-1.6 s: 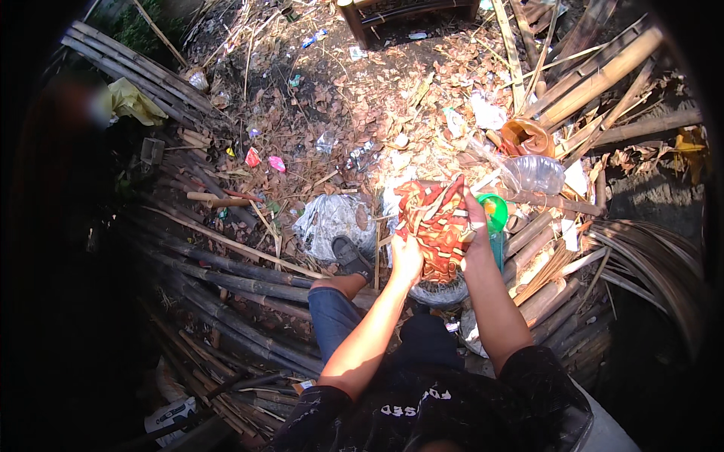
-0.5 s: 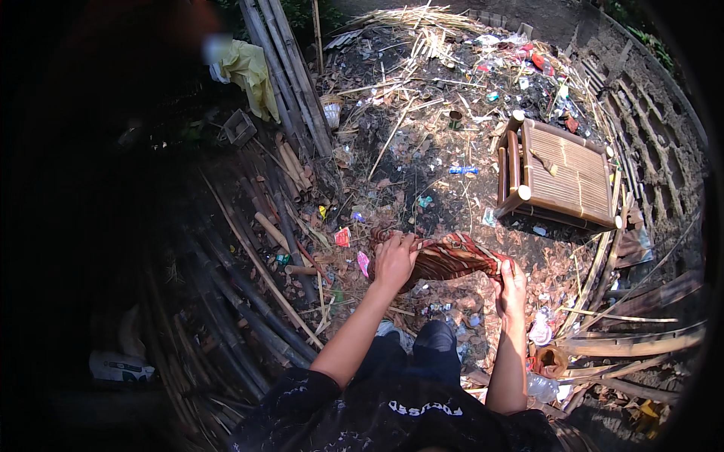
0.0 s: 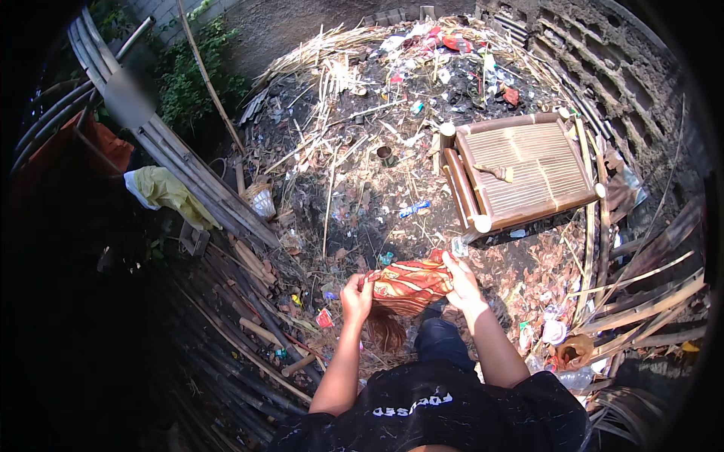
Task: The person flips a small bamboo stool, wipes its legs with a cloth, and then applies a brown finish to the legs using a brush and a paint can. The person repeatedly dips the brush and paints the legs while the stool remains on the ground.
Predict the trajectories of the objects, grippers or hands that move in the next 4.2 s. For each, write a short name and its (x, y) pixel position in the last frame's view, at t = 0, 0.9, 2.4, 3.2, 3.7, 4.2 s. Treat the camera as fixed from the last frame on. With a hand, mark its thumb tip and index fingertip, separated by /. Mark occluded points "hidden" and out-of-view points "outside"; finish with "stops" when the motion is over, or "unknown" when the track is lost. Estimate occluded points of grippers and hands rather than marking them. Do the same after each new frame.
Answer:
red-brown patterned cloth: (407, 285) (422, 161) (438, 150) (440, 149) (444, 148) (452, 145)
left hand: (374, 278)/(373, 277) (416, 199)/(424, 186) (436, 144)/(440, 153) (439, 143)/(443, 151) stops
right hand: (448, 256)/(440, 255) (441, 140)/(433, 134) (447, 143)/(453, 133) (450, 147)/(450, 139) (453, 145)/(455, 137) (472, 142)/(475, 136)

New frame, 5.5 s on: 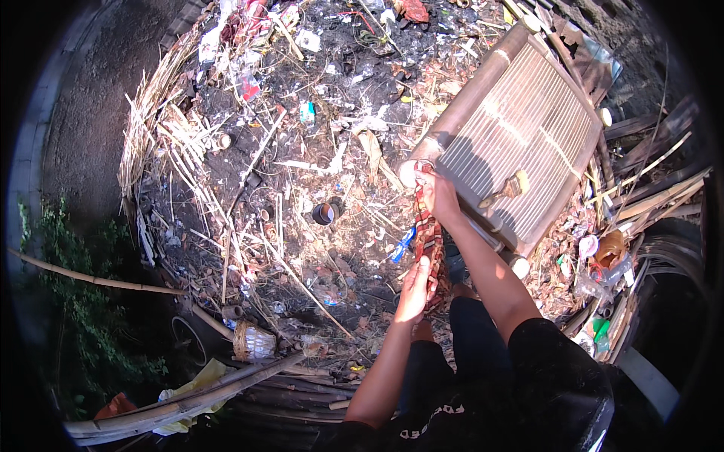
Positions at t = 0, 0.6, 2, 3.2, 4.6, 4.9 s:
red-brown patterned cloth: (428, 235) (473, 369) (594, 385) hidden hidden hidden
wooden-handled paintbrush: (506, 189) (506, 189) (506, 189) (506, 189) (518, 203) (519, 197)
green varnish can: (327, 211) (327, 211) (327, 211) (327, 211) (320, 215) (336, 246)
left hand: (421, 255)/(435, 264) (478, 343)/(500, 333) (463, 333)/(460, 330) (394, 369)/(391, 369) (329, 214)/(308, 226) (349, 247)/(319, 254)
right hand: (428, 186)/(420, 174) (455, 361)/(468, 330) (602, 391)/(600, 386) (522, 337)/(523, 320) (510, 207)/(519, 205) (517, 205)/(521, 203)

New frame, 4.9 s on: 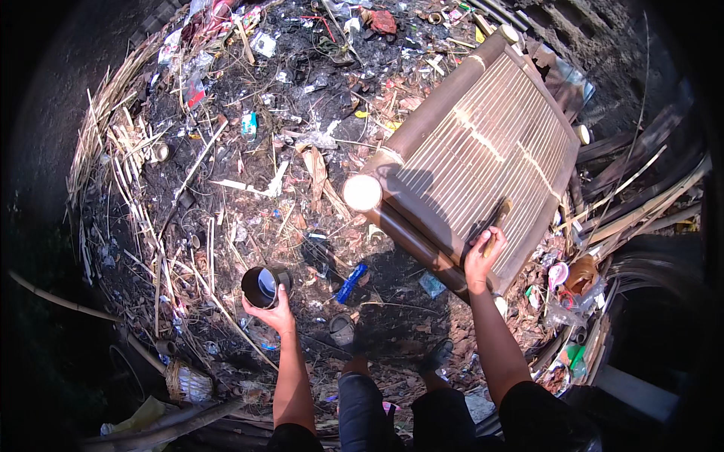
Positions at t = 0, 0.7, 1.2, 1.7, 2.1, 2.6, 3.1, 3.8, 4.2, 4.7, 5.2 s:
wooden-handled paintbrush: (494, 224) (622, 384) (640, 409) (673, 332) (689, 286) (692, 224) (676, 157) (673, 144) (675, 142) (672, 138) (659, 134)
green varnish can: (265, 286) (596, 421) (635, 416) (666, 333) (684, 279) (685, 226) (683, 159) (691, 148) (690, 150) (686, 145) (679, 136)
left hand: (282, 287)/(245, 294) (565, 417)/(565, 399) (603, 421)/(630, 388) (636, 348)/(652, 307) (658, 302)/(666, 257) (661, 253)/(660, 211) (664, 192)/(658, 163) (673, 177)/(669, 156) (671, 177)/(667, 155) (668, 171)/(661, 154) (662, 167)/(650, 144)
right hand: (492, 235)/(495, 231) (631, 382)/(630, 378) (636, 408)/(638, 402) (671, 332)/(671, 329) (687, 287)/(686, 280) (689, 228)/(688, 222) (673, 160)/(669, 159) (666, 137)/(665, 138) (668, 132)/(667, 135) (665, 129)/(664, 132) (653, 119)/(651, 124)

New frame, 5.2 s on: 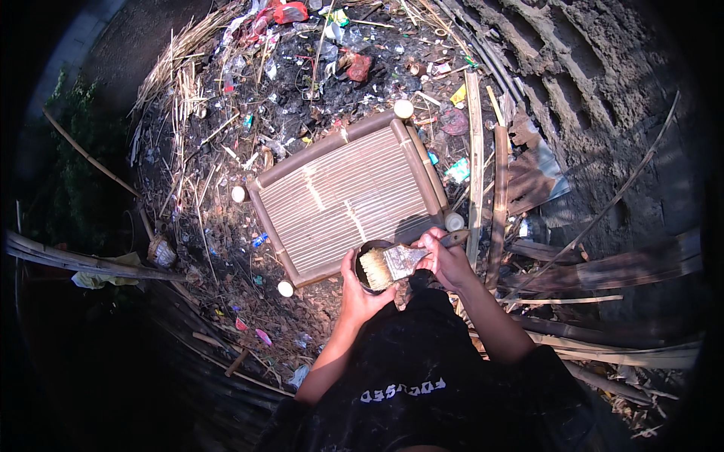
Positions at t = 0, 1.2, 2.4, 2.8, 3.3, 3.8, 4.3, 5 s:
wooden-handled paintbrush: (409, 255) (365, 187) (381, 183) (380, 187) (389, 177) (400, 229) (447, 201) (417, 136)
green varnish can: (377, 266) (344, 201) (367, 180) (366, 186) (370, 198) (361, 239) (350, 239) (359, 229)
left hand: (396, 286)/(350, 250) (360, 218)/(321, 190) (388, 192)/(335, 186) (385, 200)/(338, 191) (390, 211)/(348, 195) (377, 252)/(342, 231) (366, 251)/(330, 234) (376, 240)/(337, 226)
right hand: (427, 239)/(422, 242) (374, 186)/(373, 180) (411, 134)/(413, 114) (410, 145)/(411, 123) (406, 180)/(399, 174) (423, 218)/(415, 220) (448, 195)/(448, 194) (416, 141)/(416, 138)

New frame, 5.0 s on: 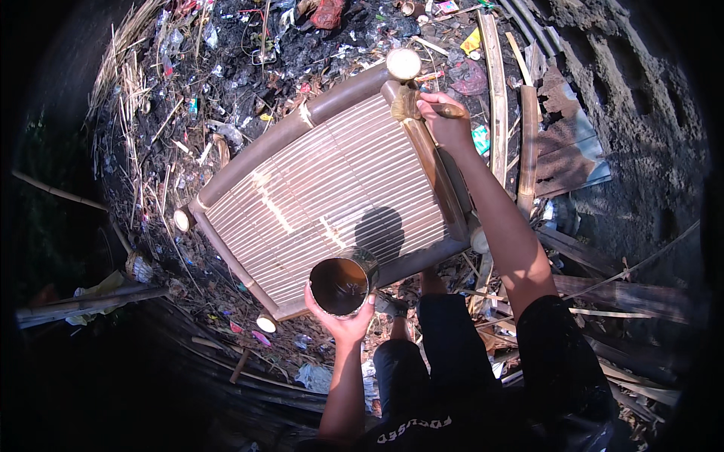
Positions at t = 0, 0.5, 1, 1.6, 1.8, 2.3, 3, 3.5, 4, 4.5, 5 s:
wooden-handled paintbrush: (425, 107) (415, 163) (463, 241) (479, 177) (439, 109) (432, 108) (469, 195) (482, 204) (518, 242) (481, 280) (491, 261)
green varnish can: (343, 282) (321, 312) (327, 311) (339, 233) (341, 211) (344, 209) (343, 211) (350, 209) (345, 205) (347, 195) (354, 195)
left hand: (371, 298)/(307, 283) (349, 323)/(290, 316) (352, 321)/(295, 315) (360, 246)/(308, 236) (361, 221)/(311, 216) (367, 219)/(319, 222) (369, 216)/(351, 213) (375, 212)/(358, 212) (370, 210)/(357, 208) (373, 202)/(353, 196) (383, 202)/(359, 194)
right hand: (424, 116)/(423, 111) (419, 165)/(410, 162) (462, 235)/(457, 227) (472, 171)/(471, 170) (440, 115)/(439, 111) (435, 121)/(431, 115) (467, 206)/(465, 205) (476, 201)/(480, 205) (514, 241)/(515, 237) (484, 276)/(487, 268) (491, 264)/(494, 257)

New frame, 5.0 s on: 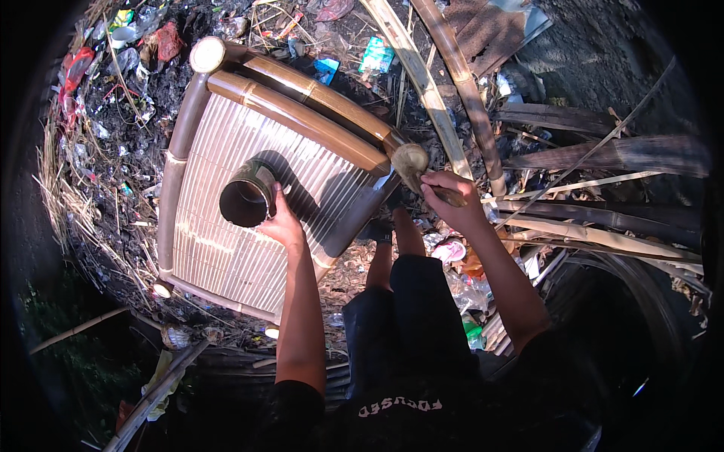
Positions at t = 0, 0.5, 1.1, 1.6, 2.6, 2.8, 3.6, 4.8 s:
wooden-handled paintbrush: (428, 183) (387, 132) (420, 130) (352, 116) (279, 38) (277, 32) (255, 25) (325, 87)
green varnish can: (249, 194) (249, 196) (259, 193) (261, 202) (261, 215) (258, 218) (260, 224) (258, 231)
left hand: (278, 184)/(256, 189) (293, 183)/(256, 193) (295, 178)/(259, 197) (293, 182)/(275, 196) (293, 193)/(272, 204) (292, 196)/(269, 210) (294, 203)/(269, 216) (291, 203)/(265, 222)
right hand: (429, 187)/(429, 178) (379, 136)/(396, 129) (412, 130)/(413, 122) (358, 127)/(352, 119) (271, 41)/(270, 38) (272, 29)/(269, 30) (251, 30)/(248, 32) (324, 86)/(322, 84)

